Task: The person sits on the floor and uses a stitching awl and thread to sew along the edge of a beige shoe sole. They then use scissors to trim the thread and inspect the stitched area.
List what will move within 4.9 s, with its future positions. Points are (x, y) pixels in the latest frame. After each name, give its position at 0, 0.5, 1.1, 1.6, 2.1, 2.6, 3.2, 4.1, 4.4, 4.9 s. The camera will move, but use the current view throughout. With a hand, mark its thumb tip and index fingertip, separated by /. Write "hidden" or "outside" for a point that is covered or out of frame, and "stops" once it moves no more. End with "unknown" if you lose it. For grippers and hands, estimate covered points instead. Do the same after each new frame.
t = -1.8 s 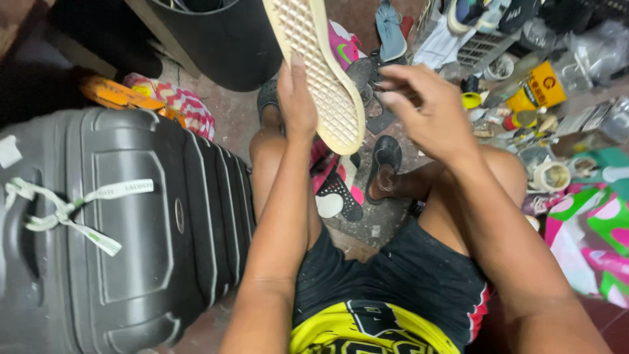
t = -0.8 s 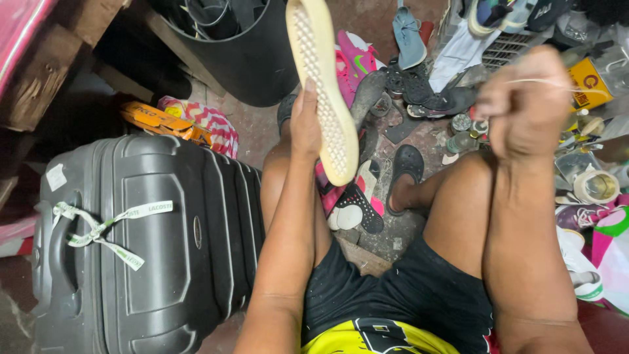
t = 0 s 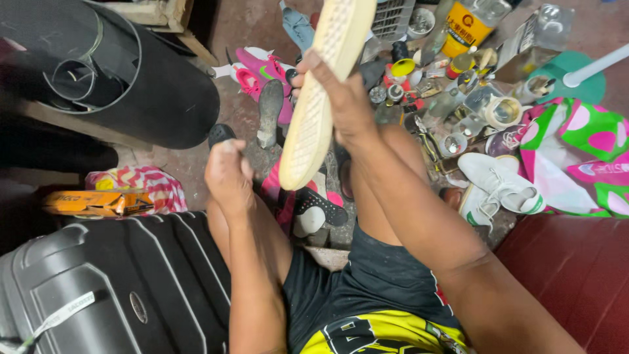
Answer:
beige shoe sole: (327, 77) (334, 83) (302, 91) (294, 99) (305, 100) (284, 108) (289, 110) (290, 111) (304, 107) (306, 104)
left hand: (227, 145)/(241, 144) (323, 169)/(313, 155) (282, 176)/(277, 168) (284, 179)/(280, 179) (245, 179)/(253, 182) (278, 177)/(273, 173) (260, 195)/(263, 197) (257, 183)/(259, 188) (274, 188)/(268, 178) (292, 187)/(284, 186)
right hand: (313, 57)/(303, 61) (325, 63)/(332, 35) (277, 98)/(298, 37) (270, 118)/(282, 48) (286, 94)/(295, 42) (264, 121)/(271, 63) (270, 121)/(273, 67) (281, 121)/(274, 56) (292, 102)/(287, 53) (292, 97)/(292, 54)

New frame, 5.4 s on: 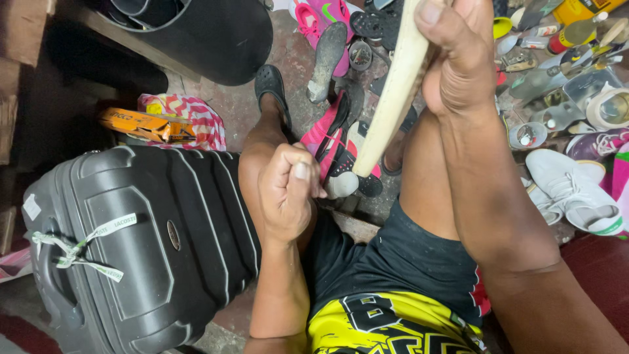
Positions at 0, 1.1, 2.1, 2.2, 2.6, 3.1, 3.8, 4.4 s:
beige shoe sole: (406, 61) (387, 60) (378, 64) (376, 63) (376, 69) (385, 74) (428, 67) (478, 34)
left hand: (313, 161)/(315, 166) (349, 167)/(344, 165) (337, 160)/(330, 153) (336, 163)/(329, 159) (341, 168)/(335, 164) (335, 175)/(330, 157) (322, 141)/(319, 127) (346, 117)/(361, 106)
right hand: (422, 11)/outside (371, 62)/outside (378, 37)/outside (368, 37)/outside (370, 54)/outside (383, 46)/(377, 18) (427, 27)/outside (481, 12)/outside

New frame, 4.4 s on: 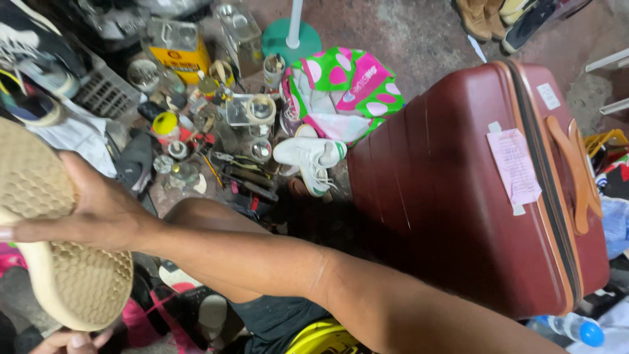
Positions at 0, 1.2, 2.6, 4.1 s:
beige shoe sole: (59, 231) (207, 149) (76, 265) outside
left hand: (106, 315)/(119, 283) (94, 311)/(92, 307) outside outside
right hand: (23, 239)/(46, 186) (226, 115)/(194, 102) (64, 266)/(62, 213) outside

